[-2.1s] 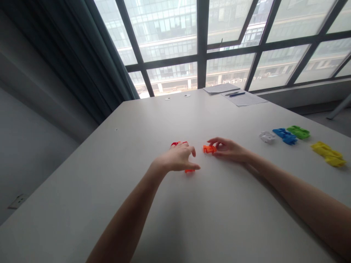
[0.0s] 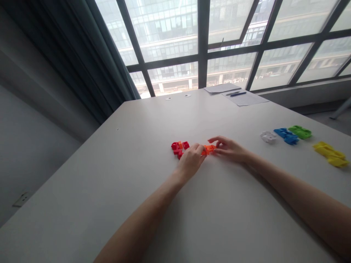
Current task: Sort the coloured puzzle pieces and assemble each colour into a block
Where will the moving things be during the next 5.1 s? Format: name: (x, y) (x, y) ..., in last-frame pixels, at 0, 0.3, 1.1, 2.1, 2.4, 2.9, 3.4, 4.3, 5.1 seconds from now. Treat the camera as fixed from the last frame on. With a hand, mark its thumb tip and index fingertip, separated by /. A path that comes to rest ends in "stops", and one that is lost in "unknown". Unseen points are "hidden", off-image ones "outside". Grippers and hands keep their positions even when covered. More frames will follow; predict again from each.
narrow orange puzzle piece: (204, 152) (206, 154) (209, 154) (209, 154) (209, 157) (211, 162) (212, 163) (208, 156) (209, 154)
left hand: (206, 154)/(205, 154) (209, 156)/(207, 156) (210, 156)/(206, 145) (211, 158)/(207, 146) (211, 159)/(208, 154) (205, 165)/(217, 159) (214, 166)/(213, 160) (205, 160)/(202, 156) (206, 159)/(204, 143)

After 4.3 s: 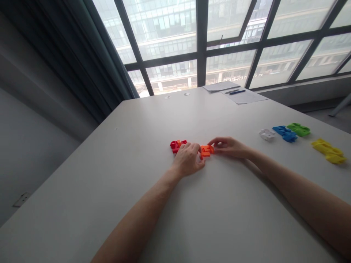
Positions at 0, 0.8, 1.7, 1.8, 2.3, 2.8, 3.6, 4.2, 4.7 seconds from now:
orange puzzle piece: (179, 143) (179, 143) (179, 143) (179, 143) (179, 143) (179, 143) (202, 150) stops
left hand: (203, 159)/(200, 154) (205, 157)/(203, 141) (207, 159)/(204, 142) (206, 158)/(204, 142) (176, 142)/(177, 138) (180, 146)/(182, 140) (211, 155)/(203, 150) (206, 150)/(200, 151) (203, 150)/(203, 150)
right hand: (213, 150)/(209, 147) (213, 150)/(208, 147) (213, 150)/(208, 145) (213, 149)/(209, 144) (221, 138)/(216, 132) (221, 139)/(215, 135) (214, 140)/(213, 139) (205, 152)/(204, 151) (208, 148)/(208, 148)

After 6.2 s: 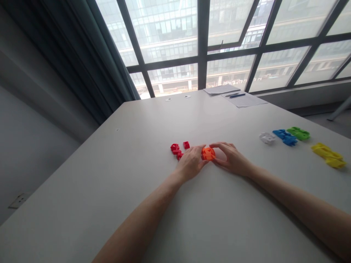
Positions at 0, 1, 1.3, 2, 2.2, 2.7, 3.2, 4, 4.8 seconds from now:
orange puzzle base piece: (208, 153) (209, 156) (208, 156) (208, 156) (208, 156) (208, 156) (209, 156) (214, 158) (305, 158)
left hand: (208, 161)/(206, 146) (208, 163)/(207, 144) (209, 164)/(206, 144) (167, 160)/(173, 153) (164, 164)/(167, 154) (165, 164)/(169, 158) stops
right hand: (214, 158)/(210, 149) (215, 159)/(210, 149) (214, 160)/(209, 149) (228, 145)/(223, 141) (223, 149)/(218, 145) (221, 151)/(216, 148) (210, 165)/(203, 147) (215, 165)/(204, 148) (308, 160)/(288, 145)

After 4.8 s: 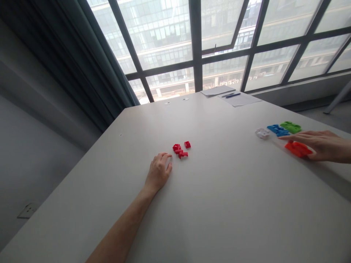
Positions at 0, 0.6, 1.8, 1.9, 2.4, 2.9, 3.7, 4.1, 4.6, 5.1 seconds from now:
square red puzzle piece: (188, 145) (188, 145) (188, 145) (188, 145) (188, 145) (188, 145) (194, 149) (194, 147) (201, 151) (200, 153)
left hand: (169, 163)/(172, 157) (169, 163)/(172, 156) (176, 169)/(182, 158) (179, 170)/(185, 157) (177, 166)/(179, 155) (180, 165)/(182, 158) (185, 164)/(185, 159) (185, 163)/(183, 159) (185, 165)/(184, 159) (182, 164)/(185, 158)
right hand: (301, 151)/(282, 139) (295, 144)/(279, 132) (213, 155)/(205, 152) (213, 155)/(205, 152) (213, 155)/(206, 152) (208, 153)/(200, 146) (194, 152)/(192, 148) (196, 149)/(196, 148) (203, 154)/(200, 151) (203, 155)/(199, 153)

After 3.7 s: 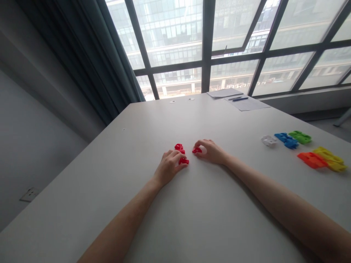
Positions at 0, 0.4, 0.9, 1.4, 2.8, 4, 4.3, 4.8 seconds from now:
square red puzzle piece: (197, 150) (197, 148) (203, 154) stops
narrow red puzzle piece: (184, 161) (184, 161) (185, 162) (184, 161) (193, 164) (198, 167) stops
notched red puzzle piece: (182, 151) (182, 151) (182, 151) (182, 151) (182, 151) (182, 159) (185, 158) (197, 166)
left hand: (186, 165)/(186, 160) (186, 164)/(185, 160) (186, 166)/(185, 159) (183, 165)/(187, 159) (193, 169)/(191, 160) (183, 160)/(185, 158) (186, 160)/(188, 159) (192, 170)/(196, 168)
right hand: (196, 153)/(194, 150) (199, 151)/(198, 149) (205, 156)/(203, 153) (205, 157)/(202, 155) (199, 166)/(198, 164) (202, 160)/(201, 161) (203, 156)/(198, 155) (199, 165)/(196, 162)

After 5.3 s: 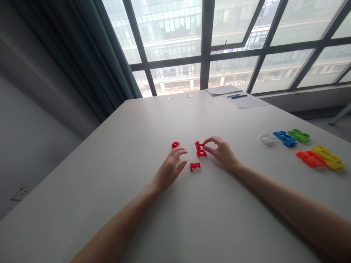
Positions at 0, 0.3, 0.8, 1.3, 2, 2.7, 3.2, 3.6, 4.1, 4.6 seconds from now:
slotted red puzzle piece: (175, 145) (175, 145) (175, 145) (175, 145) (175, 145) (175, 145) (177, 142) (197, 147) (199, 150) (205, 143)
left hand: (185, 161)/(189, 154) (186, 155)/(189, 148) (197, 151)/(197, 146) (195, 154)/(194, 149) (195, 156)/(196, 148) (183, 140)/(183, 136) (179, 144)/(177, 142) (198, 152)/(195, 145) (199, 154)/(195, 146) (195, 154)/(196, 147)
right hand: (203, 146)/(204, 145) (204, 145)/(204, 145) (202, 148)/(203, 147) (204, 151)/(201, 145) (204, 154)/(200, 149) (204, 152)/(200, 146) (208, 147)/(203, 142) (203, 151)/(201, 147) (202, 151)/(199, 149) (208, 143)/(208, 143)

